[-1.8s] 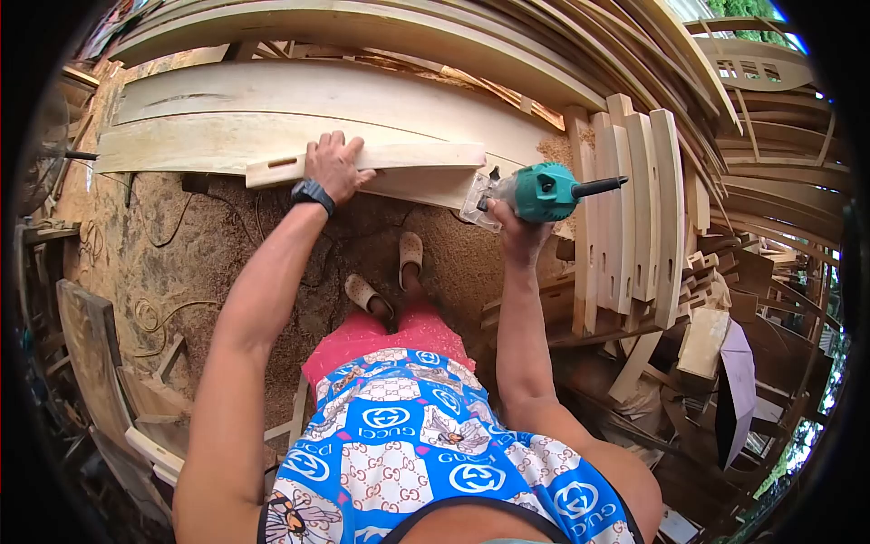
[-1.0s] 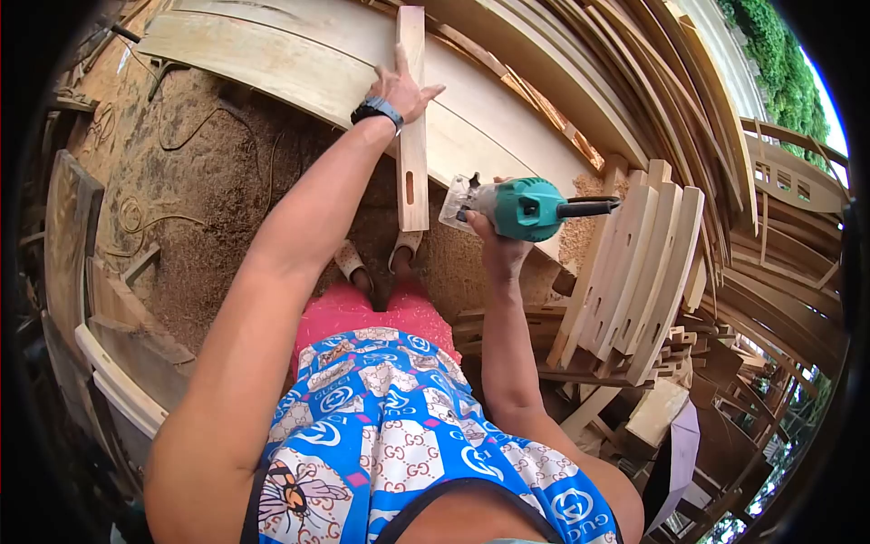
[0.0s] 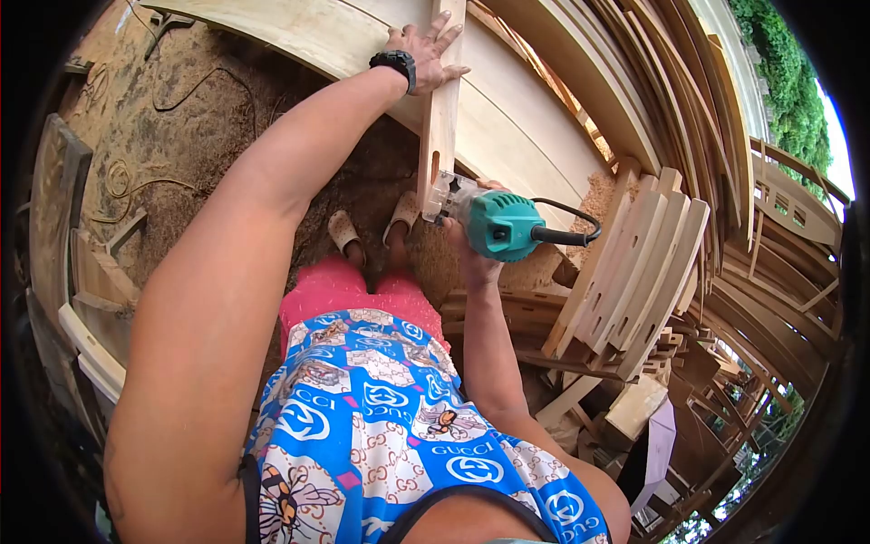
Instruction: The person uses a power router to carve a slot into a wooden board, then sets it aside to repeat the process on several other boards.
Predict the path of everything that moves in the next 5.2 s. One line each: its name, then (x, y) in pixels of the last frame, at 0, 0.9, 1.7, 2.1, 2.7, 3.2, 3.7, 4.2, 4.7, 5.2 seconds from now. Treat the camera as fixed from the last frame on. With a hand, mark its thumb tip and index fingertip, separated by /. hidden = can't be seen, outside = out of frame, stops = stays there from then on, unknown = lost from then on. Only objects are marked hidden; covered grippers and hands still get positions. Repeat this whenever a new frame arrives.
teal handheld power router: (492, 222) (502, 118) (494, 58) outside outside outside outside outside outside outside
curved wooden board with slots: (442, 95) (445, 85) (435, 111) (432, 108) (419, 122) (420, 119) stops
left hand: (462, 66)/(456, 23) (420, 143)/(406, 125) (437, 222)/(407, 200) (437, 223)/(407, 203) stops
right hand: (442, 219)/(481, 184) (451, 134)/(478, 110) (448, 73)/(465, 56) (461, 13)/outside outside outside outside outside outside outside

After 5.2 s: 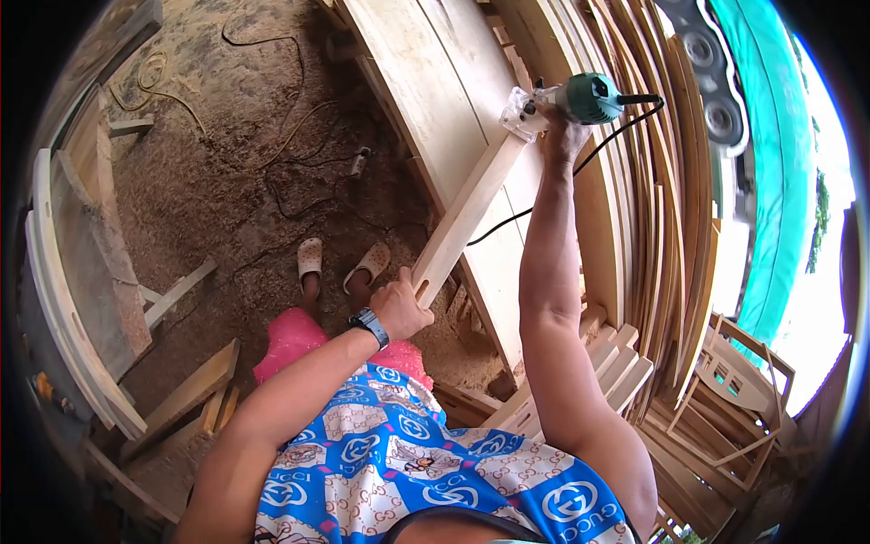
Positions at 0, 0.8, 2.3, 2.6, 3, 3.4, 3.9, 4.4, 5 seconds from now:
teal handheld power router: (578, 101) (576, 101) (568, 96) (567, 96) (566, 96) (564, 95) (554, 115) (522, 197) (602, 300)
curved wooden board with slots: (469, 208) (468, 209) (467, 207) (466, 207) (465, 208) (464, 208) (460, 217) (462, 228) (458, 227)
right hand: (540, 102)/(561, 85) (539, 106)/(555, 86) (536, 113)/(545, 84) (536, 114)/(544, 86) (534, 115)/(542, 86) (531, 114)/(539, 88) (521, 133)/(532, 101) (482, 212)/(511, 176) (567, 292)/(608, 268)

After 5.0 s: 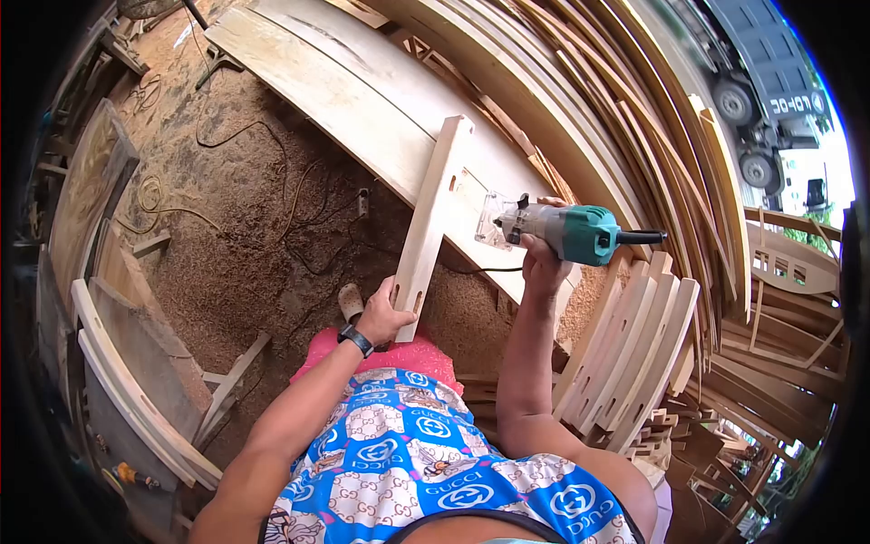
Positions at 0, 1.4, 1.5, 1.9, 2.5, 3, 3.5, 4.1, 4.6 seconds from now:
teal handheld power router: (568, 231) (474, 318) (472, 319) (472, 308) (491, 247) (466, 336) (477, 292) (496, 251) (497, 241)
curved wooden board with slots: (428, 222) (444, 213) (446, 213) (448, 211) (451, 213) (454, 216) (454, 217) (463, 199) (466, 190)
left hand: (412, 312)/(403, 275) (468, 183)/(476, 150) (472, 183)/(479, 149) (472, 184)/(480, 150) (469, 174)/(482, 151) (471, 180)/(478, 155) (472, 182)/(483, 158) (431, 279)/(413, 243) (441, 303)/(422, 247)
right hand: (525, 238)/(563, 197) (431, 317)/(467, 289) (431, 317)/(466, 289) (430, 306)/(468, 275) (447, 256)/(476, 228) (427, 326)/(465, 300) (439, 288)/(469, 261) (456, 255)/(487, 225) (457, 245)/(484, 218)

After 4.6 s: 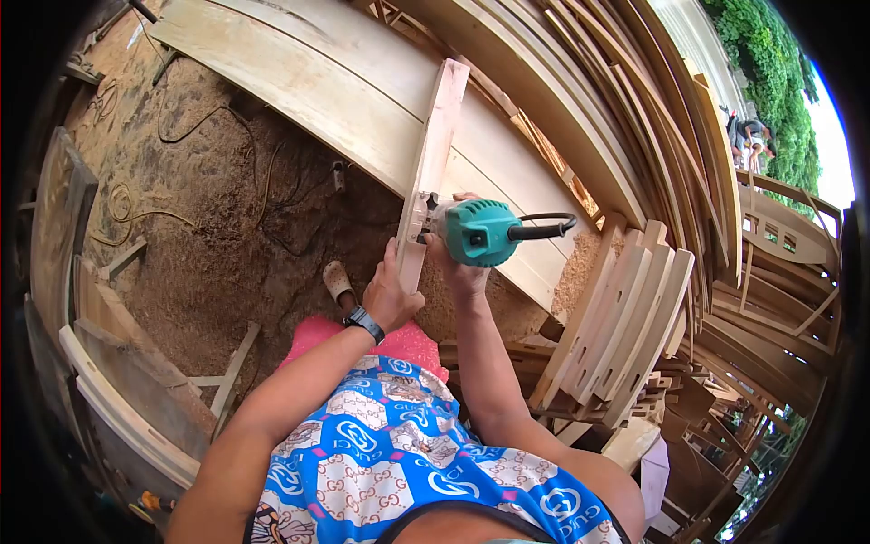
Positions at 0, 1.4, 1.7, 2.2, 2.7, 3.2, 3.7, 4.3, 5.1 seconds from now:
teal handheld power router: (470, 230) (499, 26) (492, 22) (476, 13) (466, 8) (462, 8) (459, 13) (447, 53) (429, 169)
curved wooden board with slots: (431, 170) (409, 170) (408, 169) (402, 168) (400, 169) (398, 170) (396, 173) (396, 189) (402, 195)
left hand: (415, 289)/(389, 232) (403, 291)/(375, 234) (406, 293)/(376, 235) (406, 293)/(373, 235) (404, 292)/(373, 234) (403, 288)/(372, 235) (405, 276)/(371, 238) (405, 276)/(372, 238) (396, 272)/(367, 236)
right hand: (425, 237)/(454, 204) (464, 40)/(476, 25) (457, 34)/(471, 21) (443, 31)/(457, 13) (433, 30)/(445, 10) (428, 31)/(439, 9) (424, 35)/(434, 16) (411, 75)/(423, 50) (385, 198)/(400, 167)

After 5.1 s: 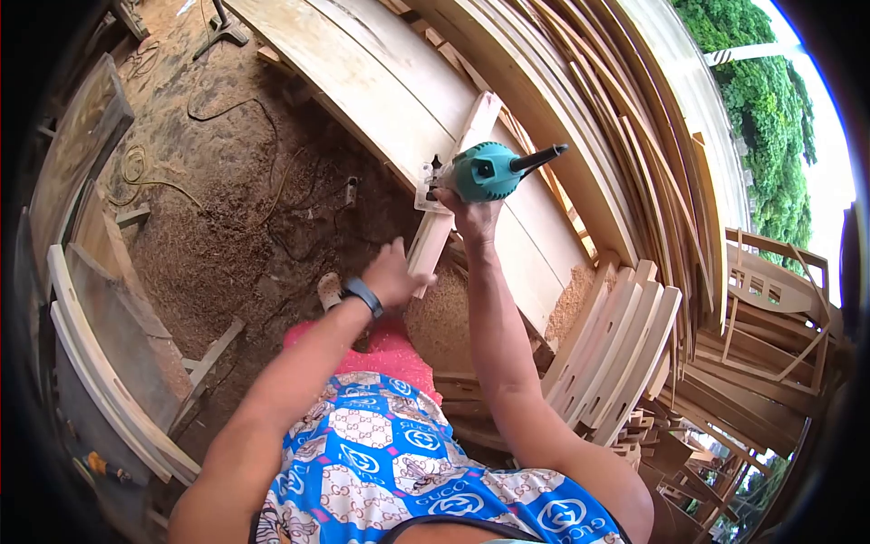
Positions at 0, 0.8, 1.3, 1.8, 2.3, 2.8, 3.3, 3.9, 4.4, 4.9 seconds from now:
teal handheld power router: (477, 174) (476, 183) (446, 256) (433, 340) (571, 284) (569, 202) (561, 167) (554, 155) (556, 152) (556, 148)
curved wooden board with slots: (447, 194) (447, 196) (448, 197) (445, 204) (454, 192) (435, 244) (441, 241) (434, 250) stops
left hand: (420, 271)/(397, 234) (483, 144)/(498, 114) (482, 142)/(495, 116) (483, 150)/(495, 106) (433, 259)/(431, 260) (384, 284)/(407, 312) (416, 305)/(409, 308) stops
right hand: (435, 192)/(453, 168) (432, 199)/(455, 172) (407, 264)/(440, 221) (392, 339)/(425, 302) (530, 274)/(566, 255) (532, 195)/(561, 183) (525, 164)/(550, 149) (517, 153)/(539, 135) (521, 151)/(544, 133) (522, 149)/(543, 129)

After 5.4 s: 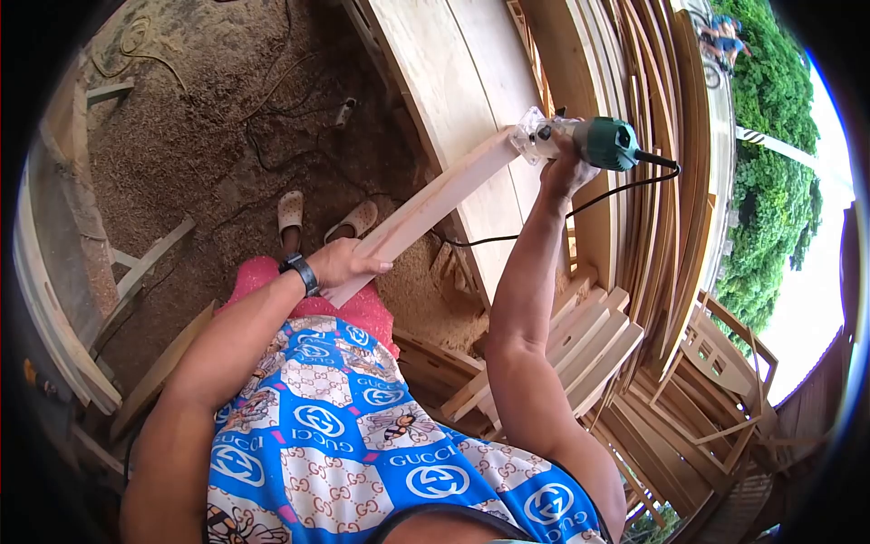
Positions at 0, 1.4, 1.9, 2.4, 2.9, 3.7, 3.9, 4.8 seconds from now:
teal handheld power router: (594, 141) (590, 123) (586, 121) (583, 121) (571, 130) (617, 231) (619, 234) (602, 184)
curved wooden board with slots: (424, 208) (428, 208) (428, 209) (427, 209) (423, 214) (450, 226) (450, 212) (454, 209)
left hand: (388, 267)/(373, 259) (389, 268)/(375, 259) (390, 269)/(375, 262) (389, 270)/(376, 262) (391, 267)/(379, 262) (384, 283)/(368, 252) (381, 278)/(367, 241) (383, 282)/(389, 228)
right hand: (557, 129)/(585, 119) (549, 115)/(581, 98) (544, 118)/(575, 95) (541, 121)/(573, 95) (527, 133)/(554, 105) (589, 208)/(622, 206) (592, 208)/(620, 210) (572, 166)/(598, 163)

